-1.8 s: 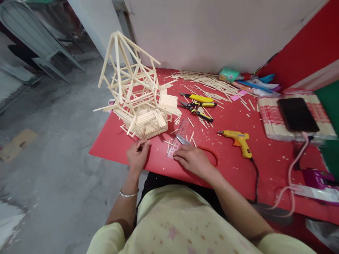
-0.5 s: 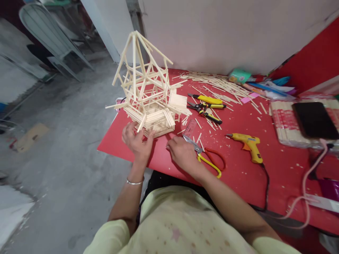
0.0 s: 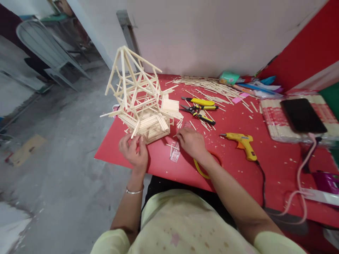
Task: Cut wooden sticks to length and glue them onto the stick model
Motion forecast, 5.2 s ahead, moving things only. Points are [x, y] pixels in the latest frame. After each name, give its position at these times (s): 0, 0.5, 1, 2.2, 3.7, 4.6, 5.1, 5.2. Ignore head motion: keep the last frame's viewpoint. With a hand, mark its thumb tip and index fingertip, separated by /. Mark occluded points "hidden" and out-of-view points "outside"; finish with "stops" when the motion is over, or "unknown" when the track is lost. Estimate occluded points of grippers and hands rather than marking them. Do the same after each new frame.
red and yellow handled scissors: [201, 161] [201, 161] [201, 161] [200, 155] [218, 158] [215, 158] [208, 159] [208, 160]
short wooden stick: [172, 147] [172, 147] hidden [177, 140] [178, 142] [183, 142] [180, 143] [179, 143]
left hand: [143, 139]/[141, 136] [158, 146]/[158, 141] [178, 140]/[179, 139] [182, 141]/[181, 137] [177, 145]/[180, 144] [186, 144]/[185, 144] [181, 141]/[179, 142] [181, 141]/[177, 141]
right hand: [179, 135]/[178, 136] [222, 140]/[218, 134] [246, 150]/[250, 145] [207, 164]/[204, 152] [209, 164]/[214, 150] [206, 163]/[210, 150] [201, 165]/[204, 152] [200, 166]/[203, 154]

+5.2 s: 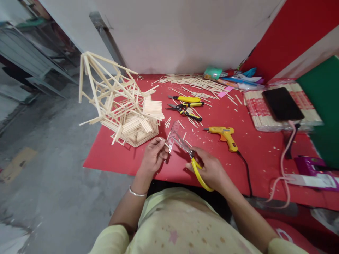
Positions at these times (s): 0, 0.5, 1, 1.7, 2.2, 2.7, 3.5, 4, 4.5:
red and yellow handled scissors: [193, 157] [190, 161] [189, 161] [191, 160] [189, 160] [189, 161] [191, 159] [182, 147] [179, 150]
short wooden stick: [165, 143] hidden hidden [172, 146] hidden hidden [172, 147] [169, 150] [152, 152]
left hand: [165, 141]/[163, 142] [171, 148]/[174, 147] [171, 148]/[175, 149] [172, 147]/[176, 150] [170, 149]/[175, 152] [172, 149]/[174, 154] [171, 148]/[174, 149] [167, 149]/[171, 147] [154, 158]/[145, 143]
right hand: [187, 164]/[189, 151] [184, 168]/[186, 154] [183, 167]/[186, 155] [186, 165]/[189, 155] [184, 167]/[187, 154] [183, 168]/[186, 155] [186, 164]/[188, 152] [197, 150]/[196, 142] [228, 141]/[229, 137]

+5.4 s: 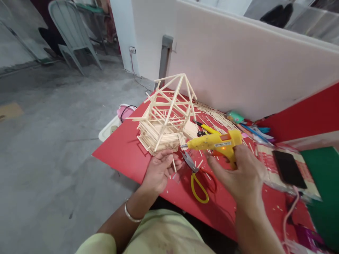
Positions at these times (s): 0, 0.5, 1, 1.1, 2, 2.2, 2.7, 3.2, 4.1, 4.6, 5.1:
yellow hot glue gun: [220, 143] [201, 162] [214, 153] [218, 150] [206, 137] [206, 137] [206, 138] [205, 134] [213, 141] [234, 167] [247, 185]
short wooden stick: [174, 165] [183, 172] [182, 165] [179, 158] [175, 144] [176, 144] [176, 144] [176, 142] [178, 141] stops
left hand: [174, 157]/[172, 153] [183, 161]/[181, 157] [185, 166]/[183, 165] [182, 163]/[181, 161] [178, 150]/[177, 155] [178, 150]/[178, 154] [179, 149]/[178, 154] [178, 148]/[178, 153] [180, 146]/[178, 150] stops
right hand: [207, 154]/[230, 164] [188, 173]/[205, 174] [197, 165]/[217, 170] [202, 160]/[223, 167] [209, 147]/[215, 140] [209, 146]/[215, 140] [209, 146]/[214, 140] [207, 144]/[213, 138] [208, 150]/[220, 146] unknown

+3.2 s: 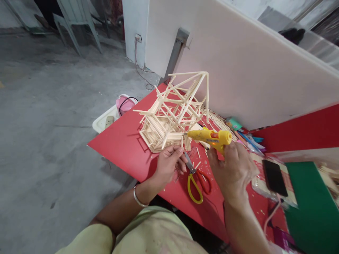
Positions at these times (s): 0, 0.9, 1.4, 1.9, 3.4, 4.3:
yellow hot glue gun: [214, 138] [222, 145] [233, 172] [240, 189] [249, 194] [249, 194]
right hand: [214, 148]/[221, 142] [214, 153]/[227, 152] unknown

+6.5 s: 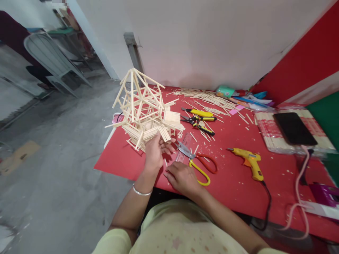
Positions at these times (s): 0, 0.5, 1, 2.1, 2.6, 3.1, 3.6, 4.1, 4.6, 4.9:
short wooden stick: [166, 163] [166, 163] [166, 163] [166, 163] [166, 163] [167, 164] [163, 171] stops
right hand: [166, 173]/[168, 173] [167, 174]/[169, 174] [168, 152]/[164, 146] [170, 147]/[166, 144] [171, 152]/[166, 149] [166, 167]/[168, 166] [167, 169]/[169, 169] [169, 170]/[169, 169] stops

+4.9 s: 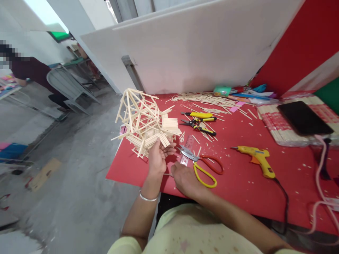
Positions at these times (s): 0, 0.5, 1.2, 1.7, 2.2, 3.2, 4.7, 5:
short wooden stick: [167, 174] [167, 175] [167, 174] [167, 175] [167, 175] [168, 175] [168, 163] [160, 155]
left hand: [160, 137]/[170, 140] [160, 137]/[170, 140] [161, 138]/[170, 140] [160, 138]/[170, 140] [160, 138]/[170, 140] [161, 138]/[170, 141] [171, 162]/[172, 163] [160, 150]/[160, 153]
right hand: [175, 173]/[174, 173] [176, 174]/[174, 172] [175, 174]/[174, 172] [174, 174]/[174, 173] [175, 174]/[174, 172] [175, 173]/[174, 172] [174, 168]/[172, 170] [170, 168]/[166, 168]

